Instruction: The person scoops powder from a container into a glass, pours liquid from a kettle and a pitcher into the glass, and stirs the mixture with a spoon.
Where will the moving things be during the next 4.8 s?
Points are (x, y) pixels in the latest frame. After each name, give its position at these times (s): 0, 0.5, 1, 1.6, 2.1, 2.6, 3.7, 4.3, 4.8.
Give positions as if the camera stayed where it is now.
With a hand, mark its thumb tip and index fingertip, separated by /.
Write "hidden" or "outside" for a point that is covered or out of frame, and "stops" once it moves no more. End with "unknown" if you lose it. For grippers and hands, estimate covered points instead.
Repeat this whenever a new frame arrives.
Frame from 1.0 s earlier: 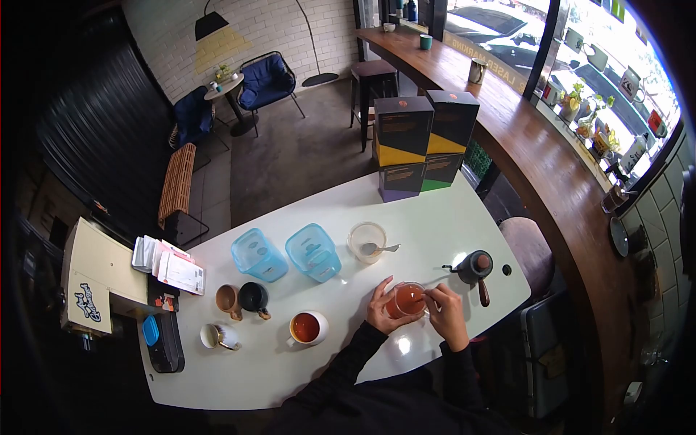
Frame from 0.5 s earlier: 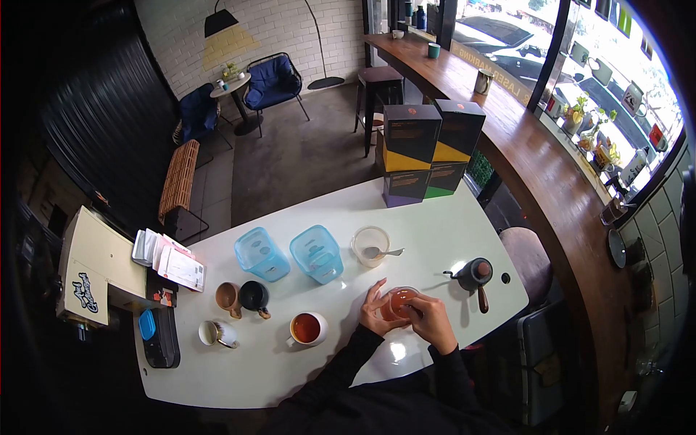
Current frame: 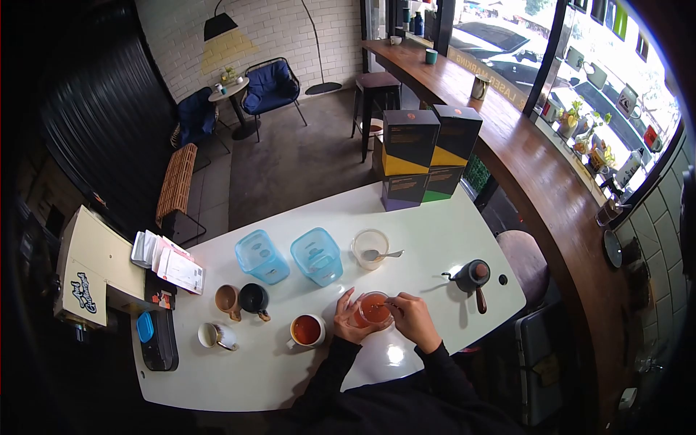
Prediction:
metal stirring spoon: (382, 304) (375, 308) (373, 310) (372, 304) (372, 310) (370, 312) (362, 306) stops
left hand: (386, 322)/(367, 297) (376, 323)/(355, 298) (375, 321)/(353, 300) (376, 320)/(350, 293) (375, 320)/(351, 293) (376, 321)/(352, 294) (375, 321)/(349, 291) (375, 318)/(351, 289) (372, 316)/(355, 290)
right hand: (390, 304)/(387, 299) (380, 306)/(379, 304) (378, 306)/(376, 304) (378, 303)/(375, 302) (380, 310)/(377, 309) (374, 314)/(372, 311) (365, 310)/(362, 309) stops

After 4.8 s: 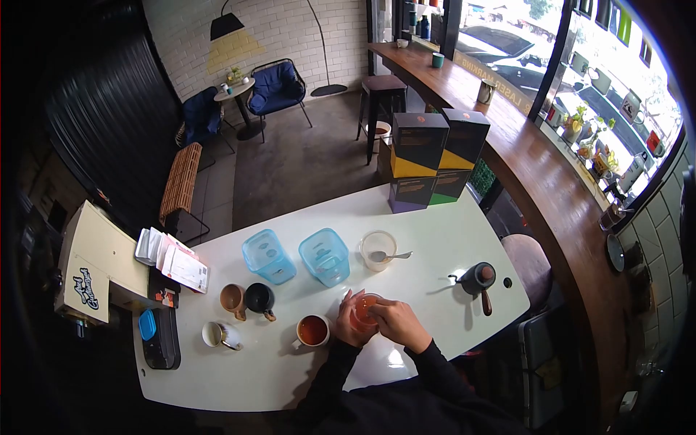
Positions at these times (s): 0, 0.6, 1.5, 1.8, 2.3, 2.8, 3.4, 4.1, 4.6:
metal stirring spoon: (369, 310) (366, 309) (376, 302) (374, 304) (375, 296) (380, 307) (378, 307) (376, 301) (377, 308)

